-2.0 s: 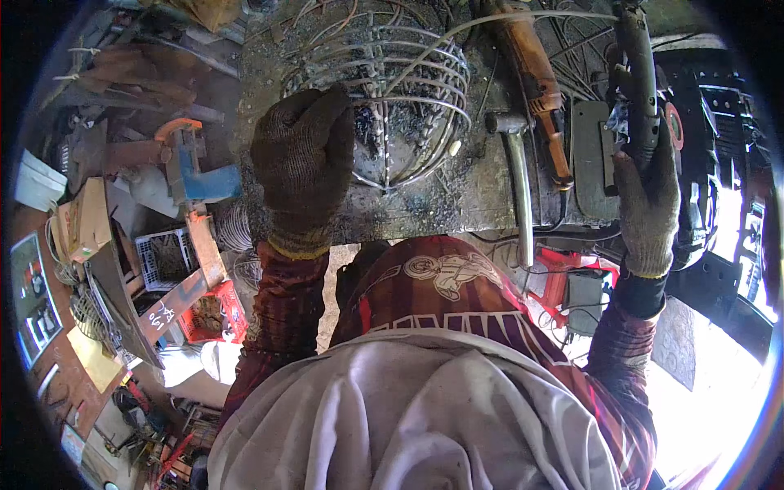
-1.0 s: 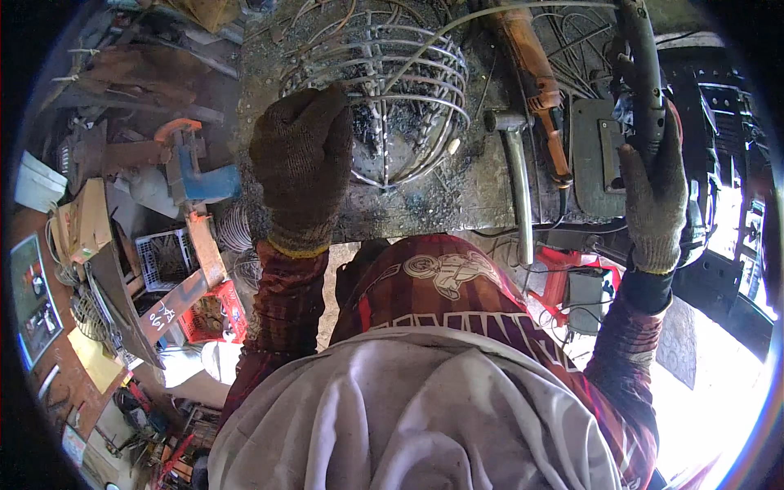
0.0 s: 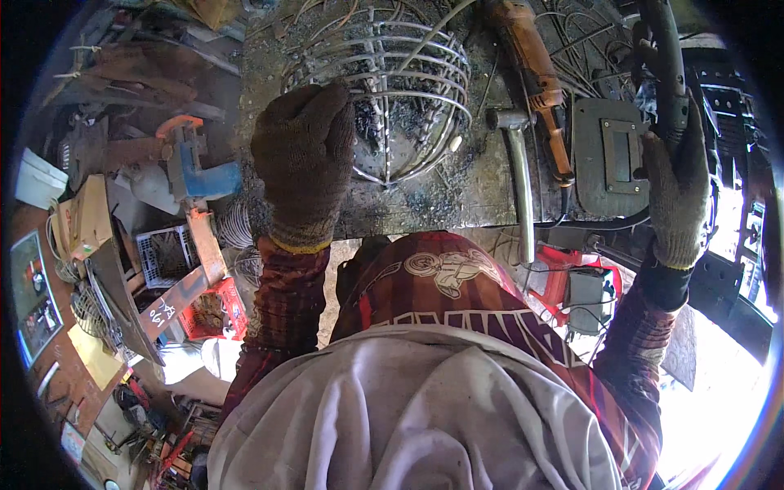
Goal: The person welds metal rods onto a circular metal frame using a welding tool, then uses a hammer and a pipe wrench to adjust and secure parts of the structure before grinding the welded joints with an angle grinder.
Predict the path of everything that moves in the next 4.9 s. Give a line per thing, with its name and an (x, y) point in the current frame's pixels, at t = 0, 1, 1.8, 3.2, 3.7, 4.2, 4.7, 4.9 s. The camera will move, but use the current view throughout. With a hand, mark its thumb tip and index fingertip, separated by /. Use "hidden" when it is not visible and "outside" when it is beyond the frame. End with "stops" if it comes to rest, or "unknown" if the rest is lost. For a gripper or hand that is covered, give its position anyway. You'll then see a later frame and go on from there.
welding electrode holder with electrode: (668, 66) (647, 66) (643, 70) (643, 91) (651, 134) (654, 142) (646, 113) (642, 107)
right hand: (650, 136)/(678, 97) (637, 129)/(669, 87) (632, 130)/(656, 87) (626, 160)/(654, 118) (622, 185)/(643, 155) (622, 197)/(619, 177) (622, 173)/(625, 152) (619, 172)/(624, 149)

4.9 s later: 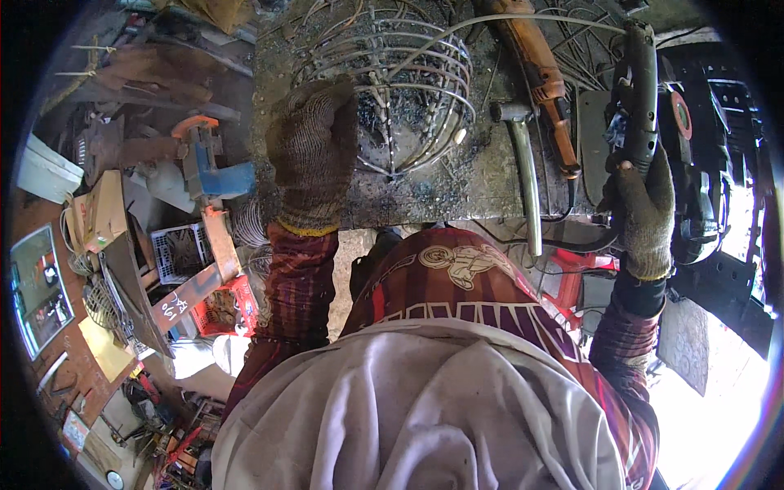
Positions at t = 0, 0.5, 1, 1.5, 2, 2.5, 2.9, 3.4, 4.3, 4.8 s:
welding electrode holder with electrode: (641, 94) (639, 89) (637, 86) (638, 84) (644, 82) (684, 169) (640, 231) (616, 254) (649, 200) (668, 158)
right hand: (621, 159)/(627, 138) (622, 155)/(625, 135) (620, 150)/(627, 127) (623, 150)/(629, 125) (622, 153)/(632, 124) (642, 223)/(649, 202) (599, 270)/(620, 251) (577, 281)/(607, 262) (600, 277)/(613, 264) (638, 209)/(637, 194)

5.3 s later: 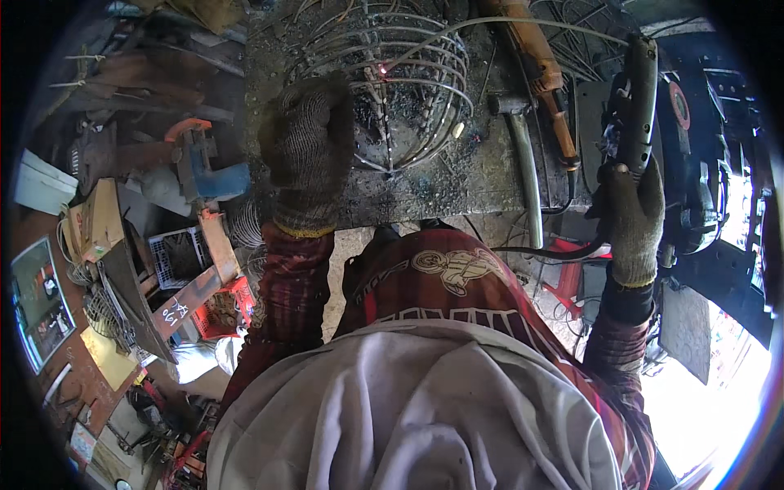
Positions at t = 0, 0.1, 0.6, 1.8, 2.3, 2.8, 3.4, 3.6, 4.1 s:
welding electrode holder with electrode: (638, 105) (635, 101) hidden (634, 85) (631, 77) (650, 81) (631, 74) (628, 72) (654, 87)
right hand: (617, 162)/(619, 143) (617, 158)/(617, 145) (607, 168)/(621, 144) (616, 147)/(617, 125) (614, 155)/(616, 140) (628, 144)/(635, 124) (618, 137)/(618, 123) (615, 138)/(614, 124) (628, 147)/(627, 132)

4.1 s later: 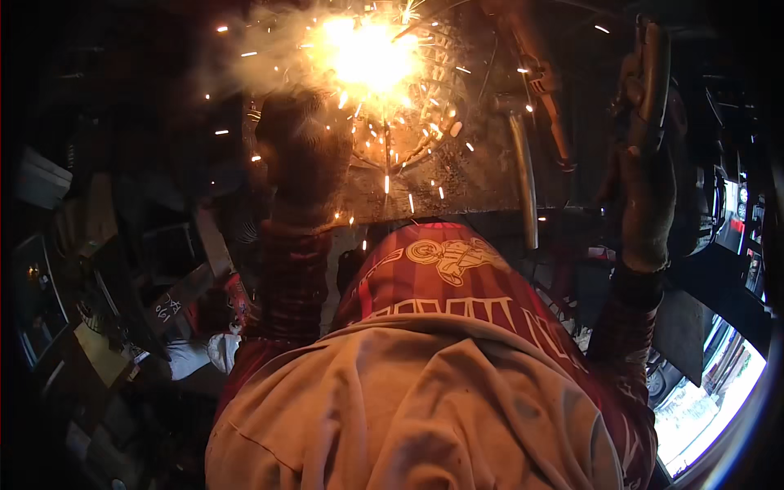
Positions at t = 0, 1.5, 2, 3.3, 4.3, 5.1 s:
welding electrode holder with electrode: (650, 86) (623, 77) (645, 81) (623, 74) (627, 80) (620, 79)
left hand: (345, 99)/(331, 80) (364, 193)/(348, 208) (368, 201)/(357, 195) (370, 184)/(359, 180) (368, 198)/(360, 197) (359, 195)/(351, 204)
right hand: (624, 145)/(622, 130) (607, 139)/(611, 121) (615, 143)/(616, 125) (604, 161)/(604, 140) (609, 147)/(608, 130) (603, 148)/(604, 134)

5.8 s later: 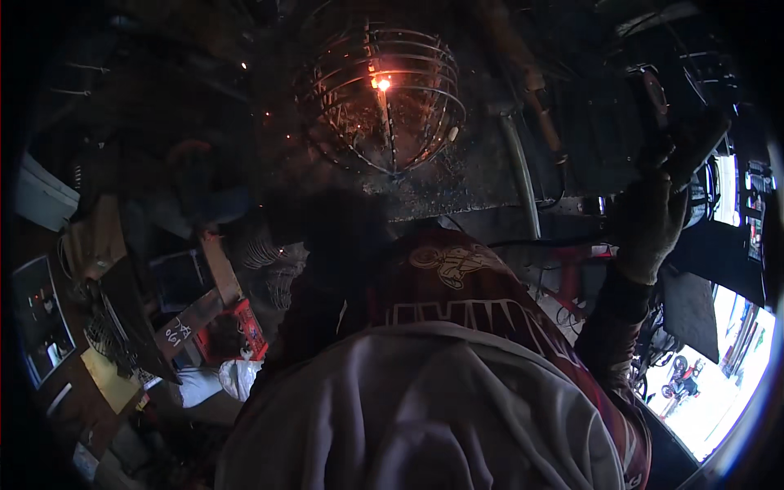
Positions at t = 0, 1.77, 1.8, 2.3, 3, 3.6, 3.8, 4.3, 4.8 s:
welding electrode holder with electrode: (688, 149) (655, 202) (656, 197) (675, 228) stops
left hand: (390, 203)/(373, 207) (335, 190)/(314, 198) (335, 193)/(314, 201) (354, 196)/(342, 191) (314, 150)/(304, 136) (314, 143)/(300, 143) (312, 143)/(294, 146) (309, 144)/(296, 145) (313, 144)/(303, 139)
right hand: (650, 177)/(657, 160) (651, 215)/(648, 203) (651, 217)/(648, 204) (616, 233)/(626, 220) (471, 123)/(474, 110) (463, 120)/(465, 111) (461, 121)/(463, 109) (460, 124)/(459, 111) (465, 117)/(467, 110)

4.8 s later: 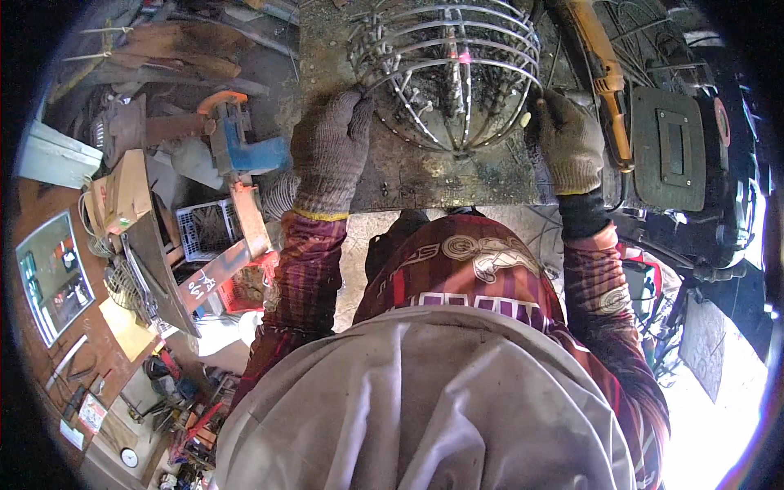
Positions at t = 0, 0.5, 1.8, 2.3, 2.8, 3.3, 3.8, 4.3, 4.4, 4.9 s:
straight thin metal rod: (627, 129) (627, 129) (627, 129) (627, 129) (624, 127) (606, 92) (482, 101) (522, 87) stops
left hand: (368, 104)/(357, 96) (367, 101)/(356, 93) (356, 111)/(345, 99) (348, 127)/(339, 111) (353, 129)/(346, 119) (478, 175)/(477, 145) (428, 205)/(412, 159) (457, 220)/(438, 163) (464, 220)/(453, 160) (468, 215)/(461, 153)
right hand: (540, 102)/(542, 94) (540, 102)/(543, 95) (536, 105)/(537, 93) (572, 167)/(594, 140) (592, 167)/(602, 153) (601, 180)/(595, 174) (549, 185)/(550, 147) (548, 128)/(550, 97) (542, 126)/(544, 95) (532, 135)/(538, 95)

